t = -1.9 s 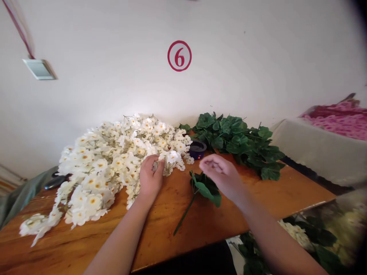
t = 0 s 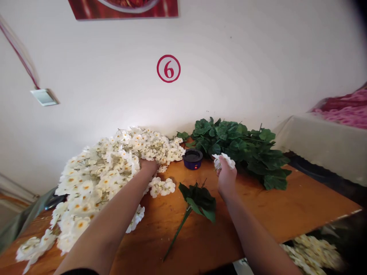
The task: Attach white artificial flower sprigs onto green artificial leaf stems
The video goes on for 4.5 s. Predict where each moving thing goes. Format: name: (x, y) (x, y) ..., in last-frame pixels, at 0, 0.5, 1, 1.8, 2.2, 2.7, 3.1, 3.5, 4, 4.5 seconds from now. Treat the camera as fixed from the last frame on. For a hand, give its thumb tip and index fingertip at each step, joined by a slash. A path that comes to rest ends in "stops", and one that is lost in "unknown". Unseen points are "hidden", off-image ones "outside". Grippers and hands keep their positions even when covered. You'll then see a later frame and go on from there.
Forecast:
white flower sprig: (224, 162) (220, 162) (219, 162) (218, 163) (219, 162) (220, 161) (200, 178) (186, 217) (168, 233) (176, 231)
left hand: (160, 166)/(156, 157) (166, 171)/(158, 168) (164, 161)/(159, 163) (167, 162)/(166, 158) unknown

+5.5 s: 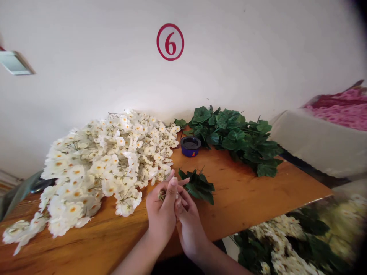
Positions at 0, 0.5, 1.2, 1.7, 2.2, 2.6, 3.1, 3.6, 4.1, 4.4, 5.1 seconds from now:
green leaf stem: (198, 186) (198, 186) (198, 186) (188, 183) (197, 185) (190, 187) stops
white flower sprig: (170, 192) (179, 194) (191, 134) (194, 131) (214, 155) (214, 164) (211, 165) stops
left hand: (175, 181)/(182, 196) (174, 189)/(186, 180) (182, 194)/(178, 204) (177, 197)/(176, 203) (198, 178)/(199, 171) (197, 181)/(190, 180) (191, 178)/(190, 180) stops
right hand: (175, 200)/(170, 191) (187, 192)/(190, 202) (191, 134)/(194, 136) (195, 129)/(198, 132) (211, 150)/(220, 156) (209, 160)/(217, 166) stops

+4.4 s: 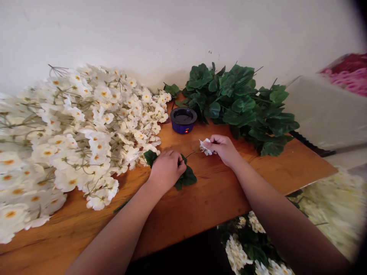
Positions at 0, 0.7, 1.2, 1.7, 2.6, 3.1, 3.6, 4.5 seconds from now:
green leaf stem: (178, 173) (178, 173) (178, 173) (178, 176) (175, 178) (183, 184) (180, 173) (172, 181)
left hand: (180, 162)/(180, 163) (180, 162)/(180, 164) (180, 162)/(180, 164) (183, 163)/(182, 166) (183, 163)/(182, 167) (180, 164)/(172, 174) (183, 164)/(179, 161) (177, 163)/(174, 165)
right hand: (202, 143)/(212, 148) (203, 143)/(213, 148) (203, 146)/(209, 145) (196, 157)/(199, 155) (196, 158)/(197, 158) (200, 153)/(202, 152) (200, 149)/(203, 149) (202, 153)/(204, 151)

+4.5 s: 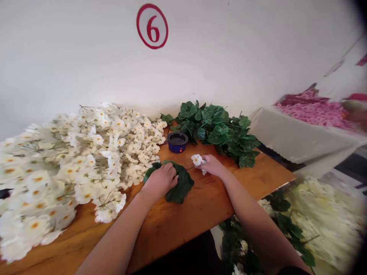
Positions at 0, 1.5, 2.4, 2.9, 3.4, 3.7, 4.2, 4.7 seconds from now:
green leaf stem: (175, 182) (152, 184) (152, 184) (152, 184) (152, 184) (152, 184) (168, 182) (168, 181)
white flower sprig: hidden (166, 166) (179, 176) (165, 180) (167, 187) (173, 173) (178, 131) (179, 131)
left hand: (176, 175)/(174, 178) (165, 171)/(166, 157) (165, 182)/(174, 174) (165, 182)/(160, 199) (166, 172)/(162, 188) (147, 167)/(160, 167) (170, 177)/(167, 182) (170, 180)/(166, 183)
right hand: (195, 167)/(197, 166) (164, 166)/(163, 158) (180, 168)/(178, 173) (173, 176)/(168, 180) (172, 182)/(165, 176) (181, 162)/(181, 174) (174, 128)/(178, 130) (177, 127)/(181, 131)

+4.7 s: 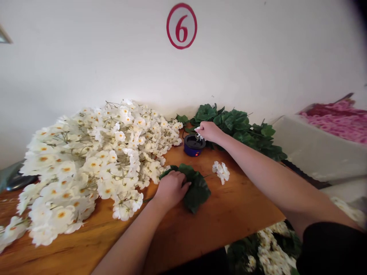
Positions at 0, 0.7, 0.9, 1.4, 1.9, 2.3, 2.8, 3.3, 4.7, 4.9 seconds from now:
green leaf stem: (190, 186) (195, 178) (202, 176) (201, 178) (199, 176) (198, 176) (197, 176) stops
white flower sprig: (199, 134) (219, 158) (220, 163) (218, 166) (218, 166) (217, 167) (217, 166) (216, 166) (210, 171) (209, 173)
left hand: (188, 183)/(183, 186) (188, 181)/(197, 181) (203, 188)/(215, 185) (199, 177)/(198, 176) (199, 175)/(197, 174) (199, 174)/(197, 174) (198, 174)/(196, 175) (198, 173)/(197, 175) (198, 178)/(198, 181) (198, 178)/(198, 182)
right hand: (196, 129)/(201, 133) (216, 149)/(223, 157) (220, 155)/(224, 163) (216, 158)/(221, 166) (218, 158)/(222, 167) (217, 158)/(222, 166) (217, 158)/(221, 166) (216, 158)/(221, 166) (211, 177)/(210, 179) (210, 178)/(208, 180)

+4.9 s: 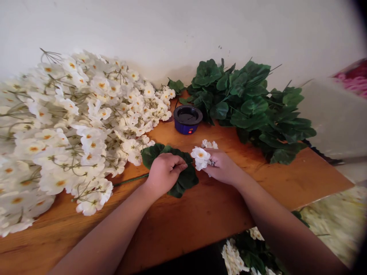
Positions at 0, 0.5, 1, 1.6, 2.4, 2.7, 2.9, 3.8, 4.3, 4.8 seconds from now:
green leaf stem: (174, 170) (174, 168) (172, 177) (170, 183) (169, 181) (169, 185) (169, 187) (166, 182) (175, 198) (166, 189)
white flower sprig: (210, 145) (211, 156) (228, 123) (196, 130) (194, 143) (200, 150) (203, 153) (195, 163) (205, 164) (203, 163)
white flower sprig: (201, 157) (198, 139) (180, 112) (181, 140) (178, 146) (176, 149) (176, 151) (173, 157) (185, 158) (188, 155)
white flower sprig: hidden hidden hidden hidden (138, 153) (138, 153) (136, 151) (151, 110) (163, 171) (166, 162)
left hand: (185, 165)/(185, 169) (180, 153)/(180, 158) (170, 151)/(167, 148) (163, 164)/(167, 148) (173, 184)/(169, 189) unknown
right hand: (200, 165)/(198, 167) (211, 150)/(217, 142) (193, 159)/(186, 158) (180, 153)/(183, 164) (188, 164)/(187, 174) (160, 157)/(160, 145) (132, 153)/(139, 152) (151, 115)/(152, 120) (168, 173)/(170, 179) (147, 182)/(168, 148)

